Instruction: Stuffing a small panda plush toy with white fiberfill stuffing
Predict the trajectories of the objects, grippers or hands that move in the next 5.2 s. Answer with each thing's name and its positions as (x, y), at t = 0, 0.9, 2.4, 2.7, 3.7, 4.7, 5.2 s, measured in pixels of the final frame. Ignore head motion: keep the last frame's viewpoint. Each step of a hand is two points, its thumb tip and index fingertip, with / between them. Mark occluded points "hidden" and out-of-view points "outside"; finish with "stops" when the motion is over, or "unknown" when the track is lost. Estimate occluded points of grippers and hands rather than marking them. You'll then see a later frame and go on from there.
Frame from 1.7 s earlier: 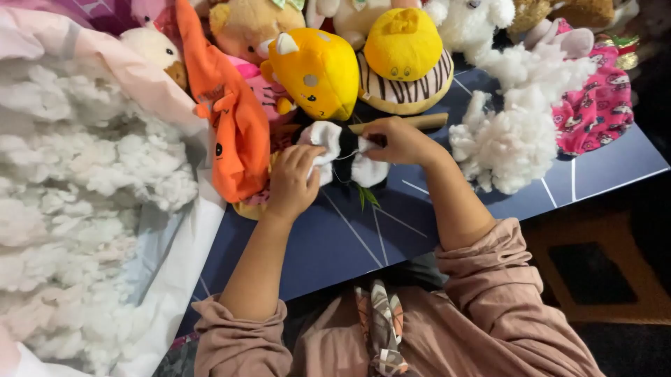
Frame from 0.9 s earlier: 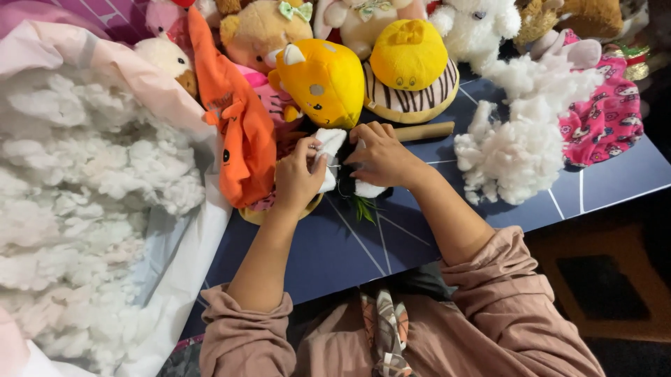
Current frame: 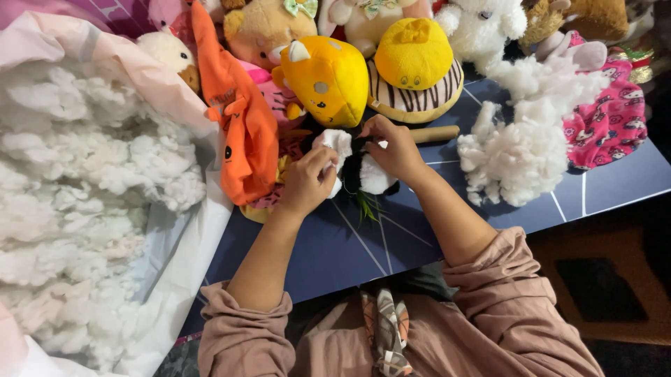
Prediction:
left hand: (331, 165)/(335, 167) (327, 159)/(340, 145) (354, 174)/(344, 169) (348, 168)/(338, 166) (354, 172)/(345, 158) (323, 162)/(337, 147) (322, 163)/(333, 159)
right hand: (365, 145)/(364, 133) (346, 187)/(350, 170) (352, 155)/(355, 157) (341, 167)/(350, 165) (347, 178)/(351, 179) (361, 170)/(355, 146) (354, 165)/(357, 158)

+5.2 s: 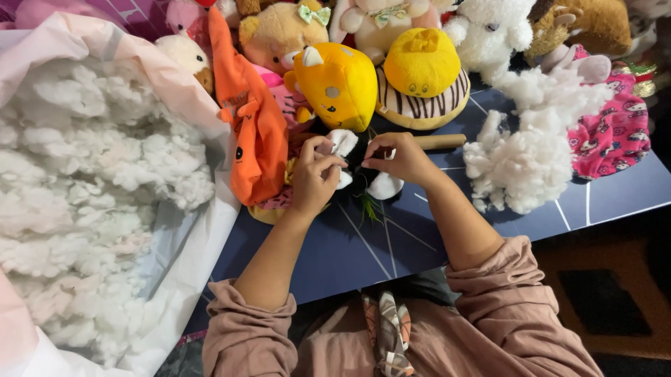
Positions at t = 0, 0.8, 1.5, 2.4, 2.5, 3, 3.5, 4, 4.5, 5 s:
small black and white panda plush: (358, 171) (358, 166) (362, 166) (364, 166) (363, 167) (364, 166) (371, 170) (368, 171) stops
left hand: (331, 165)/(341, 161) (331, 164)/(344, 147) (343, 179)/(357, 163) (353, 178)/(359, 160) (353, 178)/(358, 160) (351, 176)/(355, 163) (376, 169)/(371, 160) (372, 167)/(364, 163) (352, 167)/(354, 152) (351, 154)/(354, 148)
right hand: (362, 167)/(365, 160) (378, 159)/(376, 141) (371, 141)/(371, 132) (375, 137)/(377, 135) (369, 165)/(375, 146) (370, 152)/(372, 151) (368, 144)/(371, 146) (369, 149)/(379, 146) (375, 148)/(378, 146) (372, 147)/(374, 139)

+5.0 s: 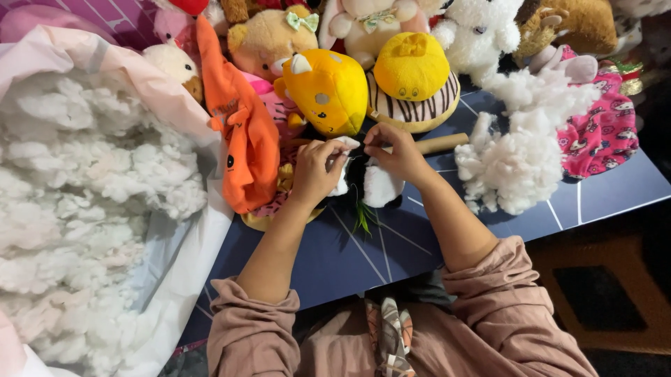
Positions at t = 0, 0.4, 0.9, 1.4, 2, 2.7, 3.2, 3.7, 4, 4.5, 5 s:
left hand: (344, 158)/(346, 153) (346, 156)/(346, 156) (355, 172)/(352, 154) (333, 180)/(338, 161) (334, 175)/(338, 158) (322, 144)/(322, 142) (325, 156)/(342, 159) (353, 183)/(342, 173) (355, 187)/(344, 177) (354, 185)/(348, 180) (341, 171)/(345, 164)
right hand: (365, 151)/(366, 143) (350, 161)/(355, 142) (359, 149)/(361, 147) (371, 151)/(366, 155) (348, 176)/(355, 164) (348, 184)/(358, 175) (352, 176)/(357, 175) (349, 172)/(352, 169) (349, 169)/(354, 169) (349, 165)/(359, 168) (350, 162)/(358, 162)

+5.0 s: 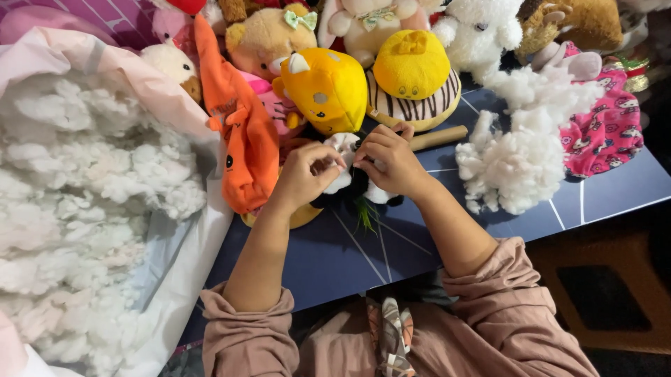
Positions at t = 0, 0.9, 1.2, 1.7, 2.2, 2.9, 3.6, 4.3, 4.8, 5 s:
left hand: (340, 170)/(345, 164) (338, 179)/(334, 180) (340, 172)/(332, 182) (341, 173)/(339, 180) (343, 173)/(338, 179) (340, 182)/(338, 178) (339, 176)/(340, 177) (339, 181)/(338, 180) (347, 189)/(348, 183) (349, 187)/(343, 185)
right hand: (350, 161)/(358, 161) (350, 180)/(353, 180) (353, 172)/(355, 171) (344, 167)/(347, 164) (343, 159)/(344, 157) (342, 185)/(348, 179) (338, 178)/(344, 179) (345, 179)/(349, 179) stops

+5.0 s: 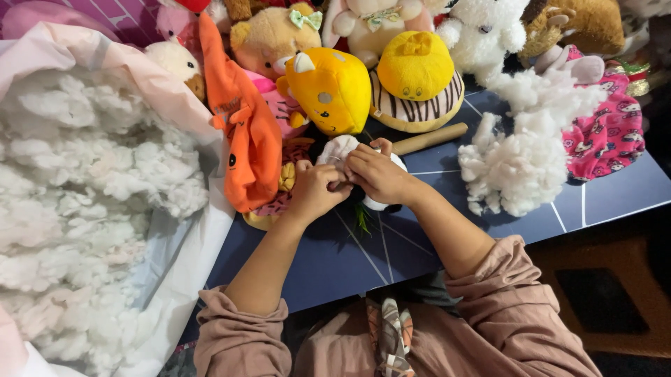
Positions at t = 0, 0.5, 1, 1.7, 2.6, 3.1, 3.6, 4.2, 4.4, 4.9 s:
left hand: (352, 187)/(345, 185) (354, 184)/(348, 183) (351, 187)/(348, 182) (341, 180)/(345, 188) (339, 187)/(334, 180) (338, 178)/(336, 175) (343, 176)/(344, 177) stops
right hand: (346, 176)/(354, 179) (348, 173)/(353, 173) (351, 181)/(352, 165) (350, 176)/(356, 174) (338, 188)/(347, 186) (344, 174)/(349, 178) (352, 173)/(356, 174) (345, 177)/(346, 171) (346, 178)/(346, 174) (349, 182)/(349, 177)

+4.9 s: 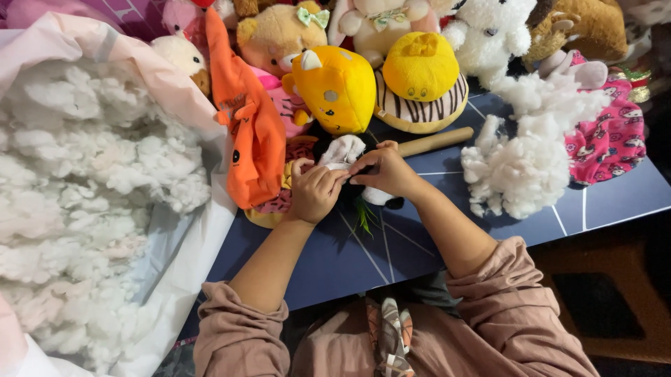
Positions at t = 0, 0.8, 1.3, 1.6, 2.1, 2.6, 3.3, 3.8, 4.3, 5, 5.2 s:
left hand: (344, 171)/(345, 173) (349, 173)/(346, 174) (346, 176)/(347, 178) (347, 175)/(348, 177) (345, 174)/(345, 178) (342, 176)/(343, 177) (341, 174)/(343, 172) (338, 172)/(340, 168) (347, 172)/(349, 169) (340, 180)/(341, 183) (344, 187)/(344, 180)
right hand: (351, 181)/(351, 176) (354, 176)/(354, 177) (354, 177)/(355, 178) (355, 177)/(356, 178) (355, 176)/(355, 177) (357, 180)/(358, 180) (352, 187)/(350, 180) (351, 189)/(353, 184) (347, 184)/(349, 177) (339, 189)/(337, 187) (336, 192)/(338, 193)

